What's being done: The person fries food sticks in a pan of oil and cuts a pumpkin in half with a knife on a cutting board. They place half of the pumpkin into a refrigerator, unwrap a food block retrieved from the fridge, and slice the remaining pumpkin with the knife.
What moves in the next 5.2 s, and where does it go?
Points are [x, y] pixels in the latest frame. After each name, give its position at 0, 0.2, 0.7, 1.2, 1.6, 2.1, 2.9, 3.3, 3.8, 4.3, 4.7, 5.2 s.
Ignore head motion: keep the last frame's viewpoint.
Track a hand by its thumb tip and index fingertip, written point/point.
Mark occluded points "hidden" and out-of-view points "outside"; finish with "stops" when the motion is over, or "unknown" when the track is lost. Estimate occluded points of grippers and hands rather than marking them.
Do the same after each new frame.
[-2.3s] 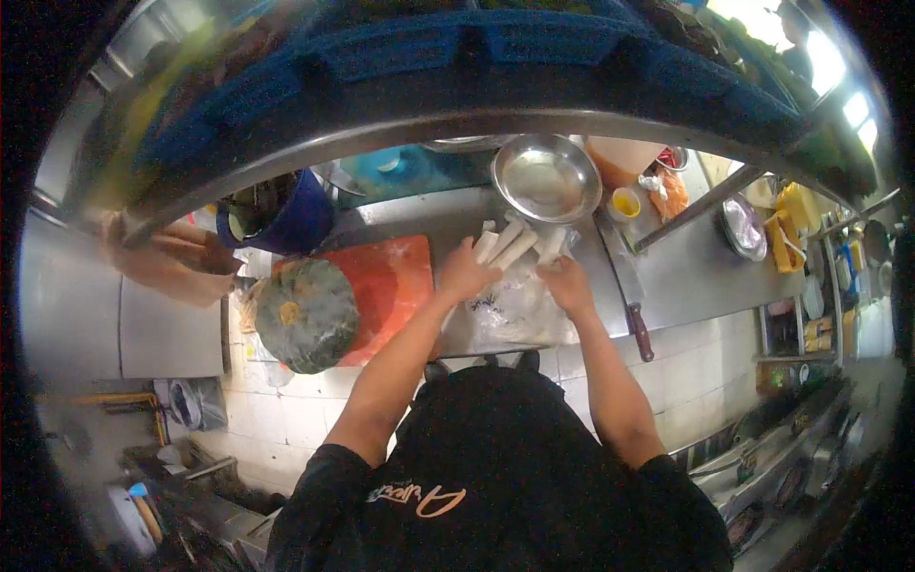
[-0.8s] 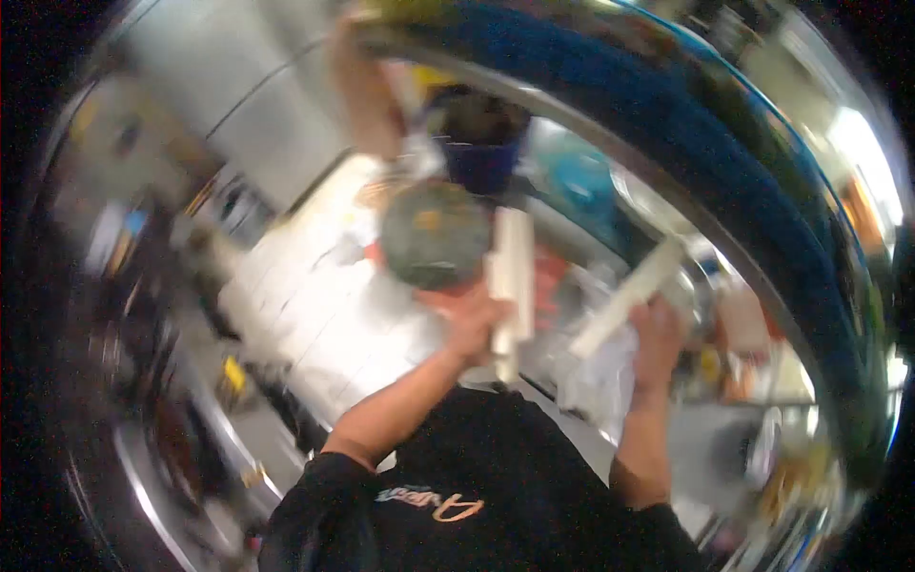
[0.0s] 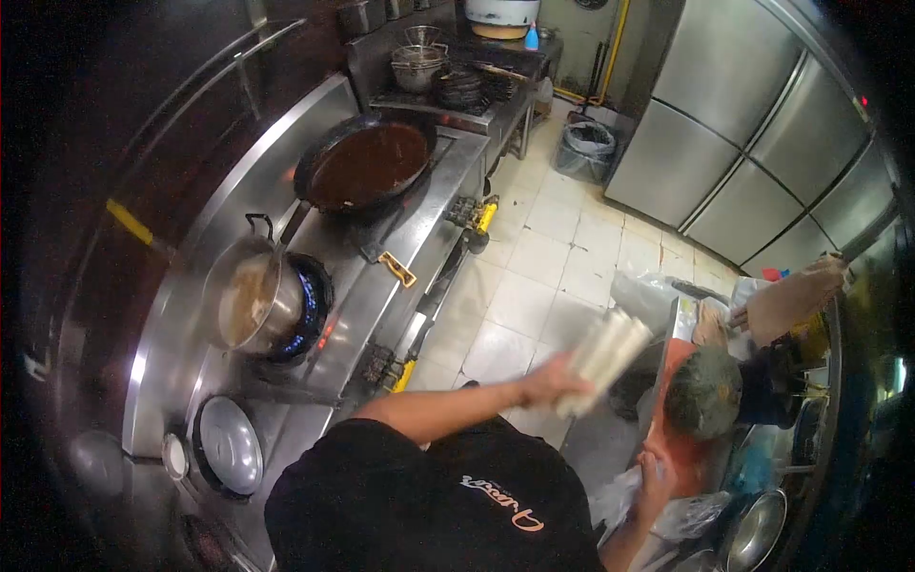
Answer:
first bunch of white spring rolls: [600, 362] [504, 241] [388, 199] [375, 186] stops
second bunch of white spring rolls: hidden hidden hidden hidden [682, 557] [675, 571] [717, 551] [690, 465] [501, 224] [369, 169] [388, 163] [412, 153]
empty clear plastic bag: [615, 498] [587, 446] [556, 409] [576, 469] [615, 537] outside outside [620, 529] [545, 358] [546, 313] [592, 288] [634, 268]
left hand: [591, 388]/[599, 354] [495, 254]/[485, 227] [367, 201]/[366, 189] [564, 313]/[560, 289] [602, 543]/[611, 536] [667, 552]/[673, 552] [722, 536]/[726, 522] [691, 476]/[691, 456] [504, 258]/[492, 241] [353, 195]/[353, 192] [362, 186]/[358, 185] [384, 181]/[376, 178]
right hand: [645, 456]/[644, 449] [611, 395]/[610, 389] [566, 362]/[568, 357] [604, 431]/[605, 426] [635, 534]/[640, 526] outside outside [655, 498]/[668, 486] [546, 324]/[546, 317] [543, 291]/[545, 288] [594, 266]/[592, 262] [626, 248]/[624, 247]

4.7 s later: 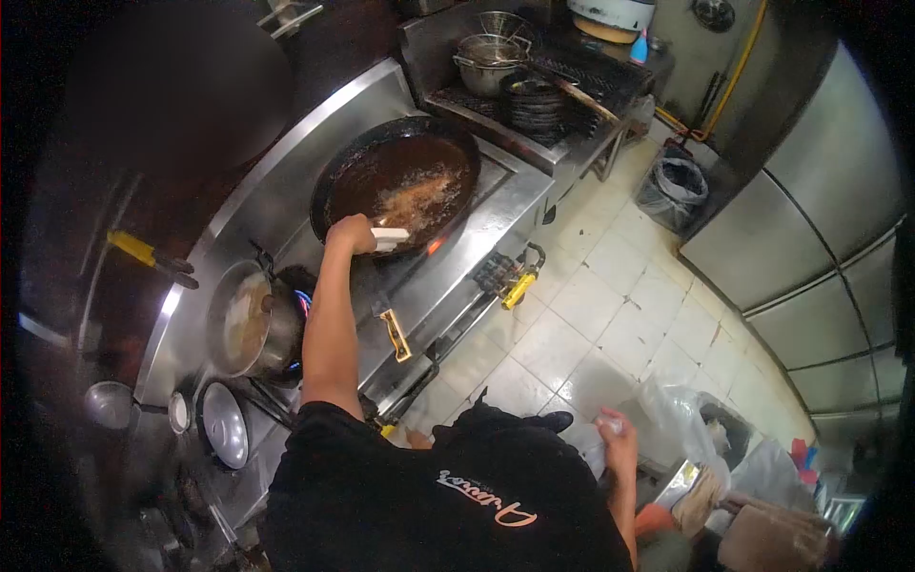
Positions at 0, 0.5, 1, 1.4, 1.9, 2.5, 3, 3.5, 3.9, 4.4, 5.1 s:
second bunch of white spring rolls: [386, 237] [422, 224] hidden hidden hidden hidden hidden hidden hidden hidden hidden
empty clear plastic bag: [585, 446] [647, 433] [691, 379] [779, 376] hidden hidden hidden hidden hidden hidden hidden
wire spider skimmer with wooden handle: [509, 39] [509, 39] [509, 39] [509, 39] [509, 39] [509, 39] [521, 41] [425, 105] [338, 166] [327, 183] [339, 207]
fine mesh strainer with metal handle: [490, 51] [490, 51] [490, 51] [490, 51] [490, 51] [490, 51] [490, 51] [493, 55] [482, 12] [411, 106] [369, 185]
left hand: [365, 242]/[365, 236] [394, 239]/[387, 229] [722, 424]/[736, 411] [724, 454]/[729, 446] [681, 327]/[677, 320] [575, 109]/[589, 116] [615, 102]/[612, 103] [608, 189]/[593, 186] [539, 262]/[521, 259] [522, 259]/[504, 256] [556, 280]/[537, 278]
right hand: [599, 423]/[603, 413] [651, 407]/[651, 399] [706, 384]/[709, 377] [779, 394]/[790, 388] [694, 421]/[696, 418] [712, 342]/[714, 342] [583, 62]/[579, 68] [547, 59]/[548, 64] [540, 61]/[535, 62] [516, 126]/[495, 112] [455, 181]/[437, 175]

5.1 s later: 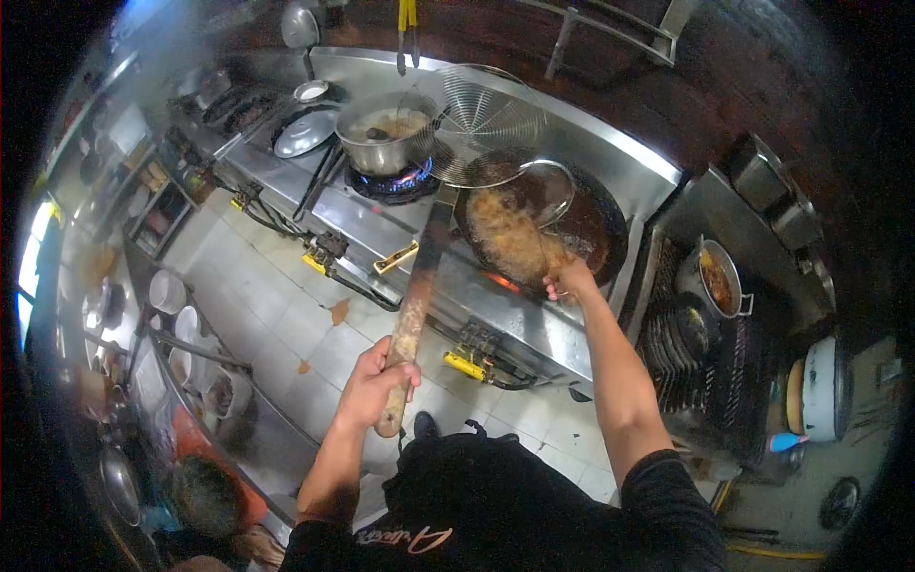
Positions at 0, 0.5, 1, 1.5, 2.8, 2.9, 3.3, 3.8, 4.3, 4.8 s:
wire spider skimmer with wooden handle: [465, 160] [469, 145] [482, 159] [469, 162] [496, 182] [500, 185] [518, 185] [522, 166] [503, 162] [522, 187]
fine mesh strainer with metal handle: [536, 194] [553, 177] [626, 199] [588, 206] [647, 228] [650, 232] [661, 219] [753, 219] [744, 247] [614, 211]
left hand: [413, 369]/[416, 352] [408, 360]/[414, 342] [419, 369]/[424, 352] [411, 372]/[416, 356] [410, 327]/[404, 317] [413, 325]/[407, 314] [426, 328]/[422, 324] [428, 339]/[426, 332] [423, 314]/[417, 301] [441, 333]/[434, 320]
right hand: [550, 271]/[555, 253] [574, 280]/[580, 258] [639, 310]/[650, 281] [593, 302]/[605, 274] [643, 339]/[656, 315] [646, 344]/[658, 321] [653, 342]/[664, 317] [721, 345]/[739, 322] [718, 364]/[731, 341] [640, 321]/[648, 294]

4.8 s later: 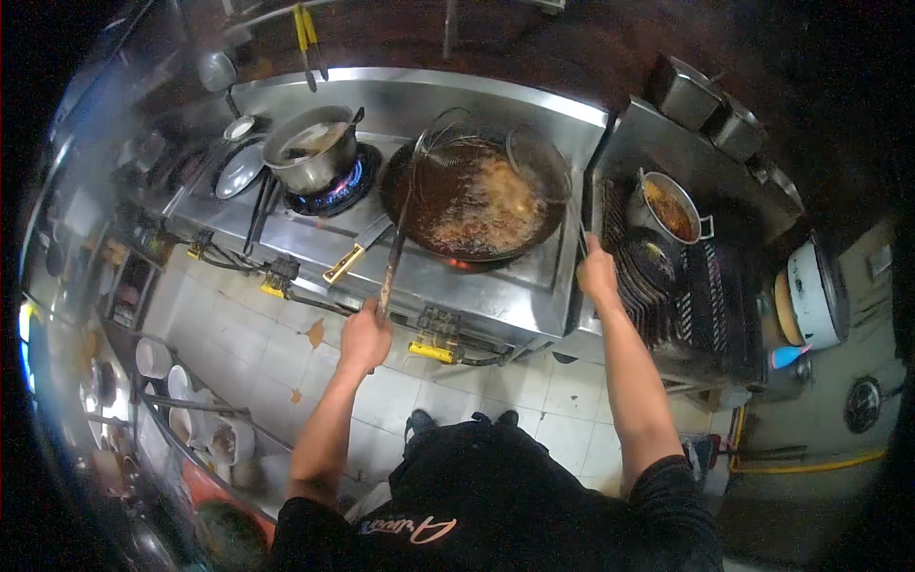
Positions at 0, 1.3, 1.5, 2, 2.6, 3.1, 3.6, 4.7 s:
wire spider skimmer with wooden handle: [433, 164] [388, 171] [387, 167] [393, 162] [388, 168] [400, 167] [414, 145] [413, 137]
fine mesh strainer with metal handle: [538, 164] [509, 195] [514, 185] [536, 144] [515, 205] [546, 168] [538, 188] [607, 151]
left hand: [384, 321]/[376, 311] [370, 345]/[360, 330] [369, 345]/[360, 333] [369, 348]/[361, 336] [371, 351]/[363, 340] [376, 349]/[368, 338] [385, 346]/[381, 337] [380, 337]/[374, 324]
right hand: [588, 265]/[590, 236] [554, 270]/[552, 254] [564, 274]/[563, 255] [586, 243]/[585, 218] [585, 287]/[583, 272] [601, 259]/[597, 244] [579, 301]/[578, 285] [629, 278]/[634, 257]

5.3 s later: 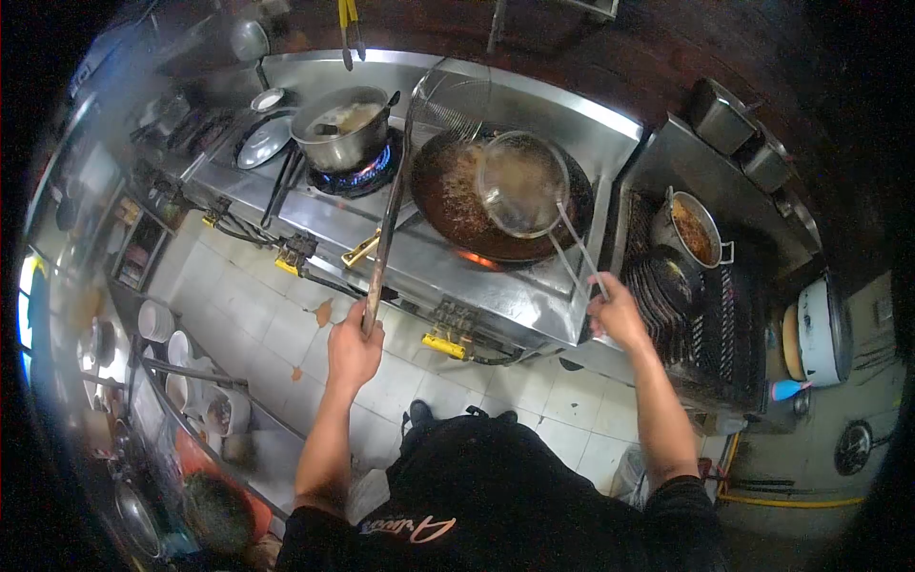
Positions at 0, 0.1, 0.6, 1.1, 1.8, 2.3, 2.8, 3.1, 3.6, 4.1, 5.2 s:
wire spider skimmer with wooden handle: [433, 124] [435, 124] [403, 121] [403, 124] [436, 111] [468, 105] [554, 109] [654, 124] [752, 209] [731, 233] [684, 221]
fine mesh strainer with metal handle: [522, 183] [495, 191] [502, 179] [506, 200] [516, 181] [542, 204] [612, 171] [751, 170] [693, 228] [696, 227] [684, 223]
left hand: [377, 324]/[369, 303] [378, 324]/[370, 302] [370, 335]/[360, 312] [370, 342]/[359, 317] [377, 342]/[368, 317] [385, 343]/[378, 322] [425, 347]/[418, 323] [496, 336]/[493, 310] [592, 327]/[607, 291] [597, 315]/[613, 282] [581, 332]/[576, 293]
right hand: [595, 307]/[590, 283] [573, 310]/[569, 287] [571, 280]/[567, 259] [557, 294]/[555, 276] [559, 307]/[558, 286] [569, 335]/[569, 314] [629, 324]/[634, 297] [742, 309]/[750, 289] [706, 342]/[717, 325] [705, 342]/[720, 325] [707, 340]/[724, 327]

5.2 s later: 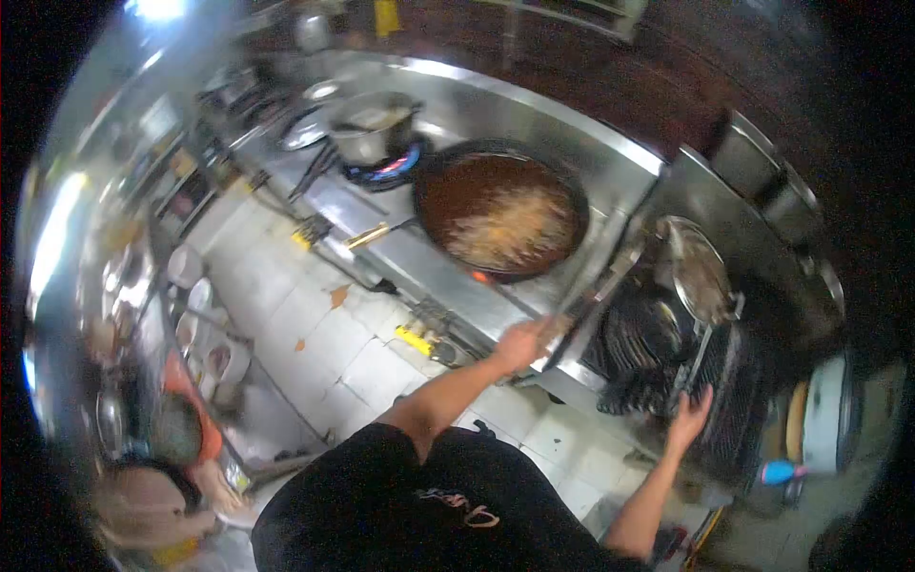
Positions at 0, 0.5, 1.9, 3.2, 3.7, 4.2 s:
clear plastic bag of spring rolls: hidden [153, 338] [153, 338] [153, 338] [122, 342] [127, 331]
wire spider skimmer with wooden handle: [661, 250] [594, 261] hidden hidden hidden hidden
large knife with dark red handle: hidden hidden [105, 288] [126, 293] [110, 255] [108, 288]
left hand: [545, 356]/[547, 316] [483, 391]/[494, 349] [194, 239]/[196, 212] [149, 360]/[151, 368] [106, 343]/[107, 353] [112, 329]/[113, 338]
right hand: [685, 395]/[709, 385] [604, 344]/[634, 318] [260, 213]/[256, 215] [153, 288]/[146, 292] [147, 250]/[139, 257] [129, 291]/[126, 299]

